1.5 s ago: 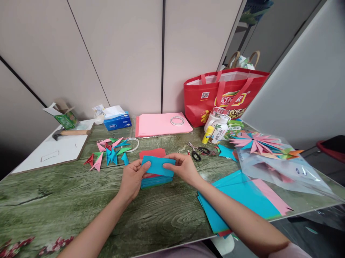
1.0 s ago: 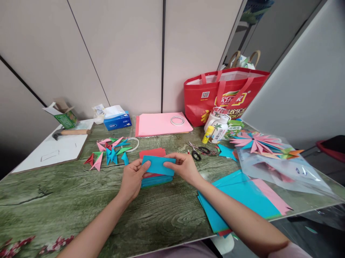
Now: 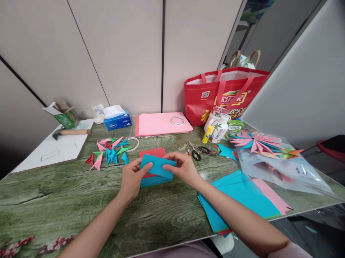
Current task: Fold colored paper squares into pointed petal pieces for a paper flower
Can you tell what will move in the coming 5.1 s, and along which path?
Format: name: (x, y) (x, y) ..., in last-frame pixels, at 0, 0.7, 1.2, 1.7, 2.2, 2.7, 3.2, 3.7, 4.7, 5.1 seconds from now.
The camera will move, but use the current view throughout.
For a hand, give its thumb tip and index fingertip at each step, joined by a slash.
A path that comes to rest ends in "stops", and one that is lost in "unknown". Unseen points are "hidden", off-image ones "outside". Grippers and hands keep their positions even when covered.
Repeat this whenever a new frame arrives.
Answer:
small folded blue paper square: (158, 166) (153, 165) (147, 163) (150, 165) (151, 166) (151, 166) (152, 166) (153, 168) stops
black-handled scissors: (197, 151) (193, 149) (167, 157) (169, 174) stops
left hand: (153, 164)/(152, 159) (149, 160)/(148, 167) (145, 159)/(144, 168) (148, 161)/(147, 170) (149, 162)/(148, 171) (149, 161)/(146, 172) (146, 161)/(137, 145) (148, 164)/(149, 155) stops
right hand: (164, 167)/(164, 160) (201, 151)/(199, 151) (168, 166)/(164, 148) (162, 183)/(156, 168) (161, 183)/(157, 170) (161, 183)/(161, 172) stops

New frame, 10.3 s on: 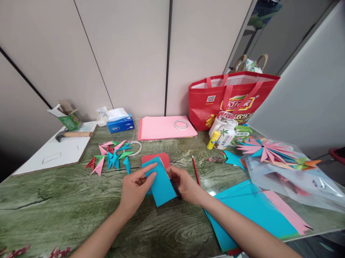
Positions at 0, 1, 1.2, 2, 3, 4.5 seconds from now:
small folded blue paper square: (160, 181) (158, 179) (158, 179) (159, 174) (154, 169) (153, 168)
black-handled scissors: (173, 183) (180, 164) (187, 156) (194, 152) (203, 155) (203, 155)
left hand: (156, 175)/(156, 166) (154, 173)/(155, 163) (152, 172)/(153, 161) (158, 175)/(154, 159) (153, 171)/(148, 158) (161, 177)/(158, 166)
right hand: (162, 198)/(165, 181) (174, 167)/(176, 157) (188, 161)/(189, 153) (193, 154)/(191, 154) (171, 177)/(169, 169) (167, 177)/(169, 170)

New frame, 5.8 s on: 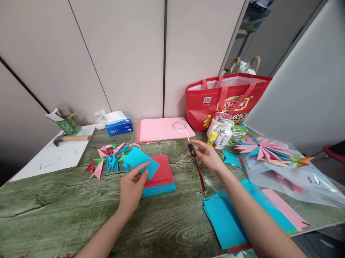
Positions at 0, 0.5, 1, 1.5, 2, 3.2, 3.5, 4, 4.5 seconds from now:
small folded blue paper square: (142, 162) (152, 167) (156, 170) (137, 160) (148, 164) (142, 159) stops
black-handled scissors: (191, 146) (171, 188) (166, 197) (176, 185) (178, 172) (171, 183) stops
left hand: (150, 170)/(149, 164) (155, 176)/(161, 173) (161, 182)/(161, 187) (139, 164)/(142, 166) (157, 179)/(156, 173) (153, 176)/(151, 166) stops
right hand: (193, 152)/(190, 142) (190, 186)/(164, 196) (180, 191)/(159, 212) (190, 193)/(171, 196) (165, 180)/(169, 170) (162, 200)/(163, 190) stops

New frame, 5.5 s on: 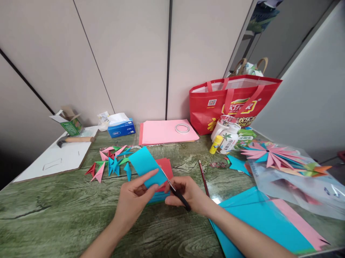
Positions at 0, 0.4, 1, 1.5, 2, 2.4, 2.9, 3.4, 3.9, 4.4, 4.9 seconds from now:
small folded blue paper square: (148, 166) (149, 167) (149, 167) (150, 168) (149, 167) (148, 166) (149, 167) (153, 166) (155, 168) (169, 165) (161, 176)
black-handled scissors: (175, 191) (175, 191) (174, 190) (174, 190) (174, 189) (179, 178) (201, 156) (204, 158) (207, 159) (211, 160) (211, 160)
left hand: (159, 185)/(158, 172) (160, 186)/(159, 173) (160, 187)/(160, 173) (161, 188)/(161, 173) (160, 187)/(161, 173) (159, 185)/(158, 172) (159, 185)/(157, 168) (157, 182)/(159, 171) (160, 184)/(156, 182) (159, 183)/(161, 192) (161, 183)/(161, 174)
right hand: (166, 208)/(167, 196) (165, 207)/(165, 195) (163, 204)/(166, 195) (163, 203)/(164, 194) (162, 198)/(165, 194) (169, 181)/(173, 182) (202, 162)/(204, 158) (206, 161)/(210, 159) (192, 157)/(188, 156) (175, 172)/(177, 166) (169, 183)/(174, 177)

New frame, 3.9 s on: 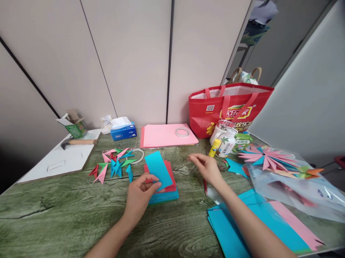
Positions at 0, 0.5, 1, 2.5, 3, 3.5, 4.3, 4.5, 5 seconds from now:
small folded blue paper square: (158, 169) (171, 166) (163, 177) (164, 178) (164, 179) (164, 181) (166, 187) stops
left hand: (163, 184)/(159, 182) (161, 183)/(163, 192) (163, 183)/(163, 175) (163, 183)/(159, 175) (162, 183)/(159, 175) (162, 183)/(160, 177) (166, 185)/(163, 182) (166, 186)/(163, 182) (167, 187)/(164, 185)
right hand: (192, 159)/(188, 159) (177, 173)/(179, 168) (171, 183)/(176, 178) (169, 184)/(172, 170) (168, 186)/(173, 175) (168, 186)/(172, 177) (170, 181)/(169, 183) stops

